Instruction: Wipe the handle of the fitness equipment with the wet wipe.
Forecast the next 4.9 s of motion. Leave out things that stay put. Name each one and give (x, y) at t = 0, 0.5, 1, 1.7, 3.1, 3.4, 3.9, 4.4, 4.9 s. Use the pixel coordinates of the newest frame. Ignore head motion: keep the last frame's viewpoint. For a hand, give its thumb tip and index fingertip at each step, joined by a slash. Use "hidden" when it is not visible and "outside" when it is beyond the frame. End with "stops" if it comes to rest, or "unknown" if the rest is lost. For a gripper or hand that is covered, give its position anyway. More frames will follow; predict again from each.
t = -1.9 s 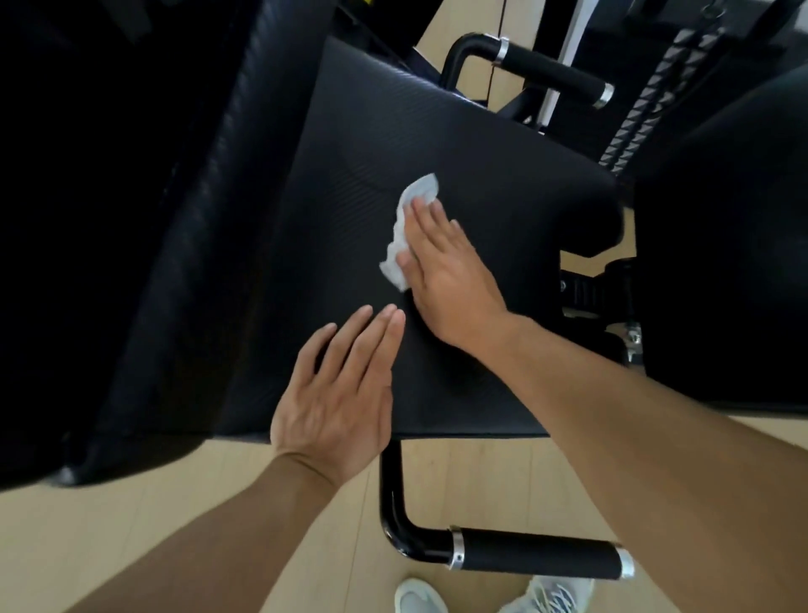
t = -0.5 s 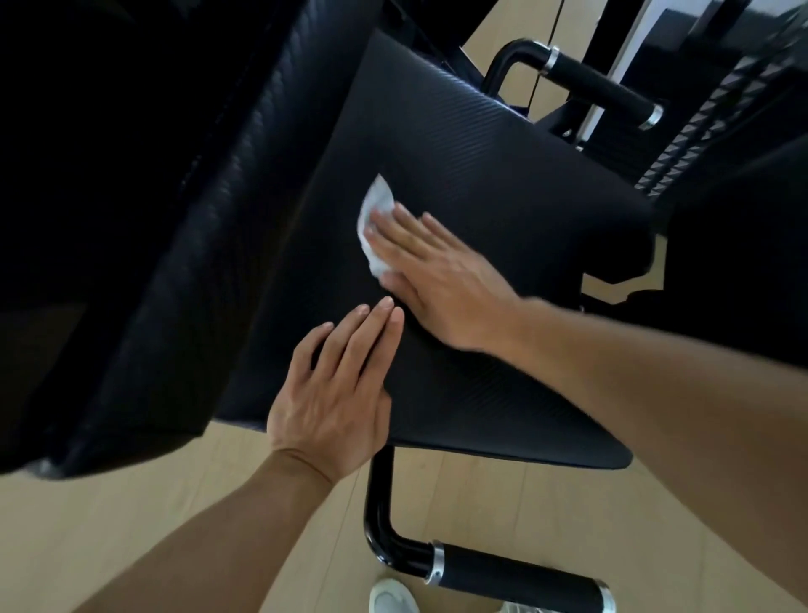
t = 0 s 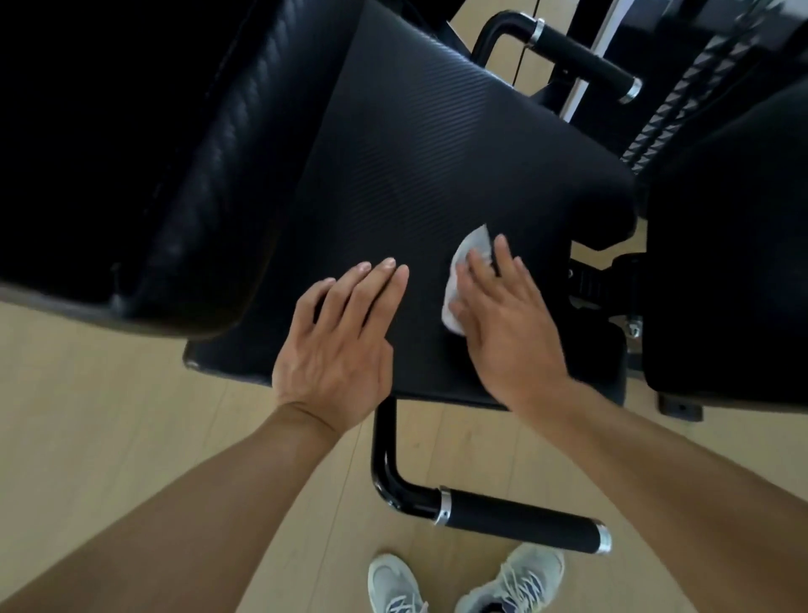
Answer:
white wet wipe: (467, 272) (418, 348) (342, 329) (381, 301) (329, 108) (322, 129) (398, 109) (406, 52) (388, 11)
left hand: (372, 331)/(388, 265) (314, 445)/(300, 377) (267, 462)/(238, 393) (280, 426)/(264, 356) (392, 252)/(370, 191) (388, 258)/(377, 204) (388, 260)/(363, 218) (387, 265)/(375, 225) (387, 267)/(380, 232)
right hand: (462, 303)/(464, 260) (398, 395)/(413, 336) (343, 377)/(341, 313) (368, 360)/(378, 288) (343, 143)/(318, 102) (332, 163)/(304, 129) (403, 129)/(384, 101) (387, 76)/(395, 46) (378, 53)/(375, 16)

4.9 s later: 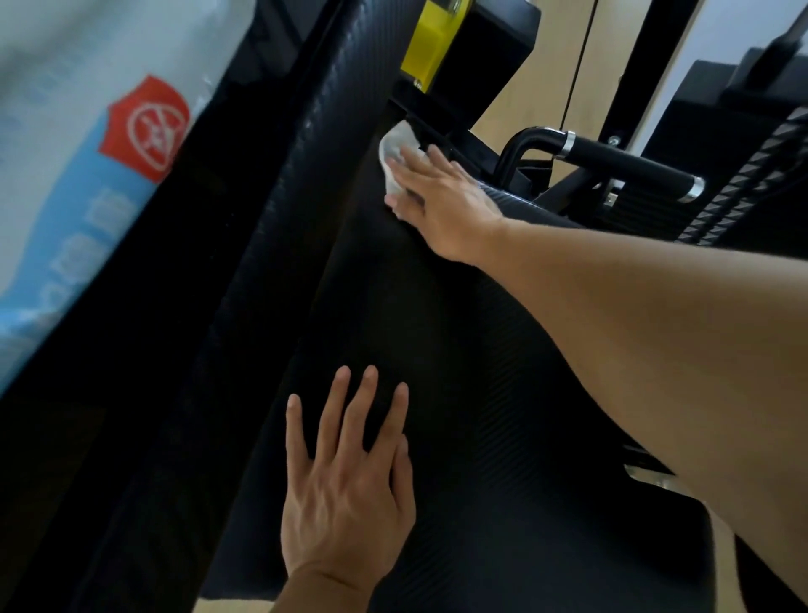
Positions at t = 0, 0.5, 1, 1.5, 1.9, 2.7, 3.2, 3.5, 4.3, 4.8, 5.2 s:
white wet wipe: (398, 154) (424, 179) (467, 317) (574, 532) (321, 486) (315, 528) (292, 472) (295, 531) outside outside outside
left hand: (395, 443)/(390, 392) (395, 446)/(391, 389) (393, 442)/(389, 387) (397, 443)/(393, 387) (259, 544)/(291, 489) (250, 509)/(270, 453) (233, 508)/(238, 437) (205, 516)/(207, 446) outside outside outside
right hand: (388, 197)/(386, 156) (426, 223)/(421, 180) (449, 374)/(453, 317) (532, 581)/(566, 518) (273, 567)/(297, 489) (309, 606)/(311, 528) (241, 522)/(253, 448) (299, 608)/(287, 540) outside outside outside

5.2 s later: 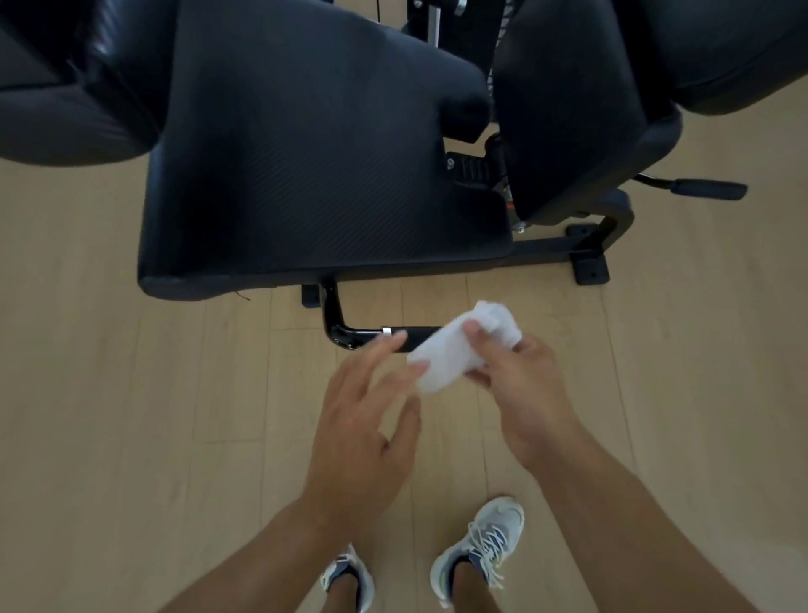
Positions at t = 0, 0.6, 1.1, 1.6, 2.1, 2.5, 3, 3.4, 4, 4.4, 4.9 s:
white wet wipe: (461, 345) (408, 343) (470, 338) (489, 350) (478, 334) (396, 343) (388, 349) (411, 347) (443, 343) (463, 341) (444, 341)
left hand: (411, 394)/(423, 360) (375, 274)/(379, 301) (378, 278)/(383, 299) (389, 282)/(395, 311) (386, 282)/(395, 310) stops
right hand: (476, 324)/(465, 321) (402, 346)/(402, 309) (475, 336)/(468, 315) (485, 371)/(497, 345) (479, 353)/(490, 325) (411, 341)/(407, 318) (398, 336)/(391, 319) (451, 331)/(432, 329) (410, 345)/(405, 324) (471, 346)/(470, 315) (441, 357)/(442, 320)

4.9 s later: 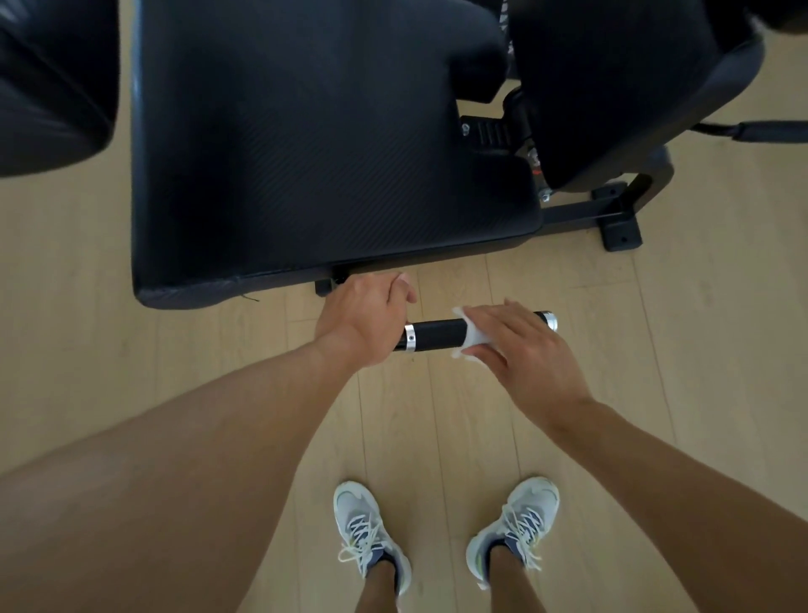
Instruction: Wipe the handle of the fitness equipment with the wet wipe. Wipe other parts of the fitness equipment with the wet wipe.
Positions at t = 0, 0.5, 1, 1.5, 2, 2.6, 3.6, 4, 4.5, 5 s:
white wet wipe: (472, 332) (438, 336) (422, 339) (402, 358) (495, 334) (507, 333) (519, 361) hidden hidden hidden
left hand: (397, 272)/(414, 301) (393, 263)/(409, 288) (395, 264)/(413, 289) (395, 264)/(413, 288) (398, 265)/(414, 290) (397, 267)/(411, 290) (413, 434)/(404, 394) unknown
right hand: (469, 350)/(468, 310) (426, 349)/(436, 316) (433, 351)/(431, 328) (398, 372)/(402, 317) (511, 318)/(504, 300) (526, 322)/(508, 304) (530, 367)/(533, 410) unknown

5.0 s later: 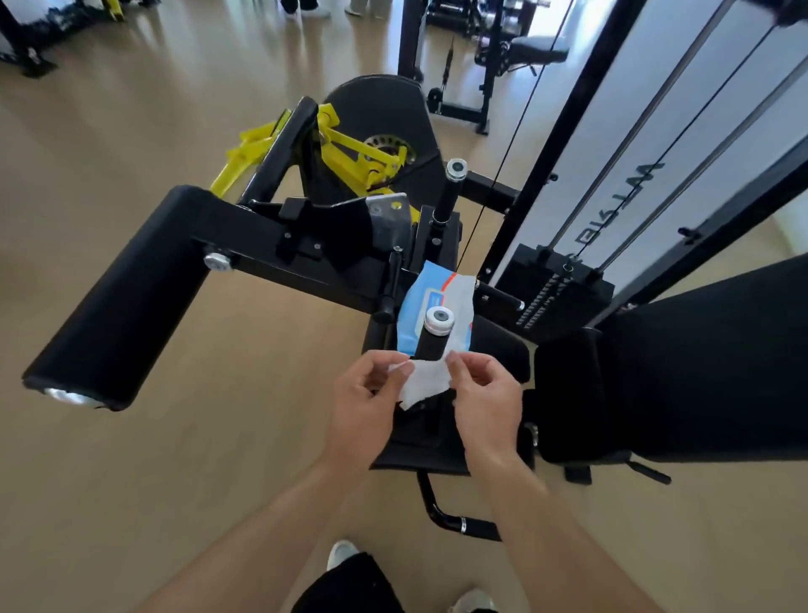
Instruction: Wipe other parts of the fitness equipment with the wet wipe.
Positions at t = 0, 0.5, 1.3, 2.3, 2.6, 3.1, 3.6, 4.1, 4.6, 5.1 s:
white wet wipe: (427, 380) (427, 338) (414, 386) (418, 376) (429, 351) (425, 351) (422, 363) (421, 371) (419, 387) (429, 398)
left hand: (407, 365)/(409, 364) (385, 364)/(377, 344) (437, 441)/(389, 382) (401, 429)/(381, 373) (420, 437)/(399, 380) (422, 447)/(396, 390) (414, 434)/(393, 375) (415, 452)/(391, 393) (406, 459)/(387, 390) (407, 459)/(395, 396)
right hand: (455, 350)/(457, 355) (421, 339)/(428, 329) (411, 380)/(418, 383) (407, 374)/(419, 360) (414, 344)/(435, 328) (412, 349)/(432, 329) (411, 361)/(424, 341) (408, 364)/(420, 350) (403, 382)/(418, 360) (415, 391)/(422, 369)

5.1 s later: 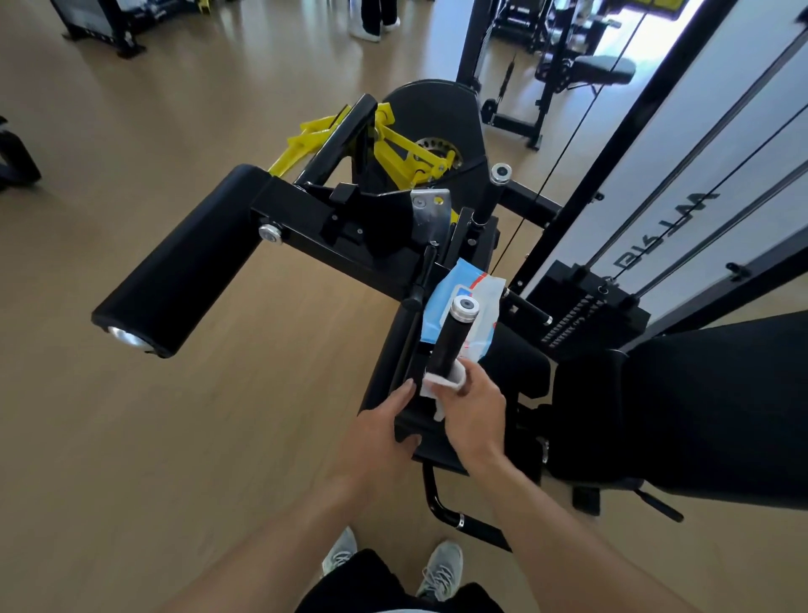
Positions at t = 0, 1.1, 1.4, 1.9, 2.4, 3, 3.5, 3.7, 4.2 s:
white wet wipe: (444, 383) (567, 294) (536, 271) (524, 193) (503, 191) (487, 210) (494, 199) (495, 216) (479, 216)
left hand: (416, 438)/(413, 378) (556, 285)/(548, 257) (542, 277)/(522, 244) (535, 235)/(511, 200) (510, 196)/(494, 155) (498, 213)/(495, 159) (496, 214)/(492, 163) stops
right hand: (432, 374)/(442, 356) (569, 282)/(565, 285) (547, 259)/(532, 266) (528, 187)/(514, 186) (508, 203)/(494, 174) (488, 201)/(481, 179) (504, 186)/(485, 179) (504, 201)/(482, 189) (477, 215)/(472, 205)

